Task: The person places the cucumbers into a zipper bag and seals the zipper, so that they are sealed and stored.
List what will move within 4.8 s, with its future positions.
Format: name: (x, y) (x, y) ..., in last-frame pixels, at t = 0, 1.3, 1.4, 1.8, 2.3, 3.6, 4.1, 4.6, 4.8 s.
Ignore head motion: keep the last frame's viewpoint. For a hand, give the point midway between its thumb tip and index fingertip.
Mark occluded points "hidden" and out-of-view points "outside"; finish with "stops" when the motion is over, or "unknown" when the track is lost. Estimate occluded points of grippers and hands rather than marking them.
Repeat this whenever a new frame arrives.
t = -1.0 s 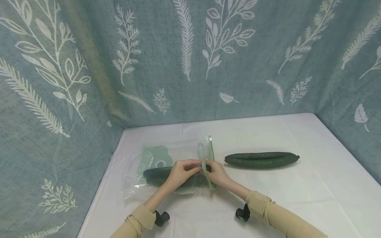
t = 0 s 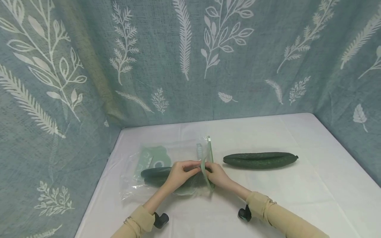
right hand: (193, 166) (193, 166) (193, 166) (195, 163) (205, 162) (245, 156) (260, 155) (261, 160) (262, 162)

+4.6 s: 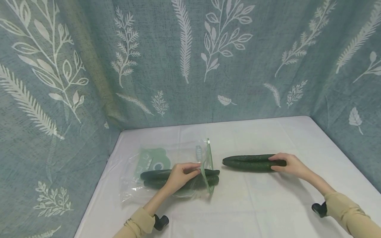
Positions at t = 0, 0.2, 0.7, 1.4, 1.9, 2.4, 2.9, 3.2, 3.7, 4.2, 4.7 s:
dark green cucumber: (259, 167) (259, 167) (257, 166) (257, 166) (256, 167) (254, 166) (252, 162) (249, 163) (240, 165) (235, 167) (224, 167)
right hand: (260, 162) (260, 164) (260, 166) (259, 166) (260, 166) (258, 165) (257, 163) (254, 164) (246, 166) (240, 167) (231, 167)

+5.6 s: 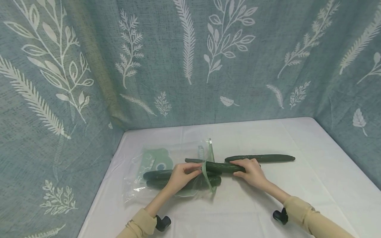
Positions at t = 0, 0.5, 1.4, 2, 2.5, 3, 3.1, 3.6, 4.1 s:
dark green cucumber: (217, 167) (211, 166) (196, 165) (191, 164) (184, 164) (179, 164) (178, 163) (182, 161) (185, 161)
right hand: (223, 166) (218, 164) (204, 163) (198, 162) (194, 164) (190, 164) (188, 163) (187, 162) (192, 162)

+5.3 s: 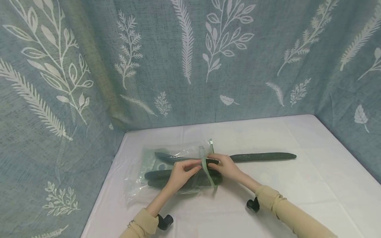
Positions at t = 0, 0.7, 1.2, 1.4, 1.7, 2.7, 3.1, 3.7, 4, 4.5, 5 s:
right hand: (199, 159) (215, 161) (230, 155) (235, 156) (243, 154) (262, 149) (261, 150) (260, 154) stops

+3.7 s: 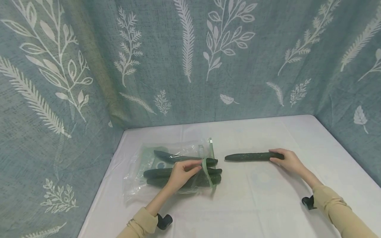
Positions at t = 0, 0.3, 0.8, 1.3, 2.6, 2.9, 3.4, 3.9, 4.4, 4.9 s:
dark green cucumber: (259, 157) (259, 156) (259, 156) (259, 157) (251, 152) (249, 154) (243, 155) (235, 156) (226, 156) (217, 156)
right hand: (259, 153) (259, 154) (260, 154) (260, 154) (257, 150) (254, 151) (249, 152) (241, 154) (232, 154) (224, 154)

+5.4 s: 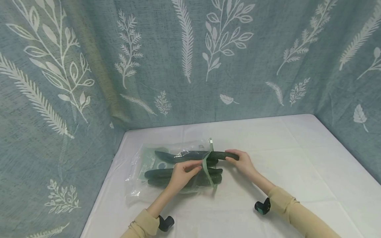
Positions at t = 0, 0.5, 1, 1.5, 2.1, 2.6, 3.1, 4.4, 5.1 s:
dark green cucumber: (209, 155) (200, 156) (192, 156) (188, 157) (182, 155) (183, 151) (186, 151) stops
left hand: (195, 163) (194, 163) (194, 162) (193, 162) (193, 160) (193, 160) (196, 157) (207, 177) (207, 184)
right hand: (218, 153) (209, 154) (202, 155) (197, 155) (188, 151) (188, 150) (191, 151) (212, 141) (204, 145)

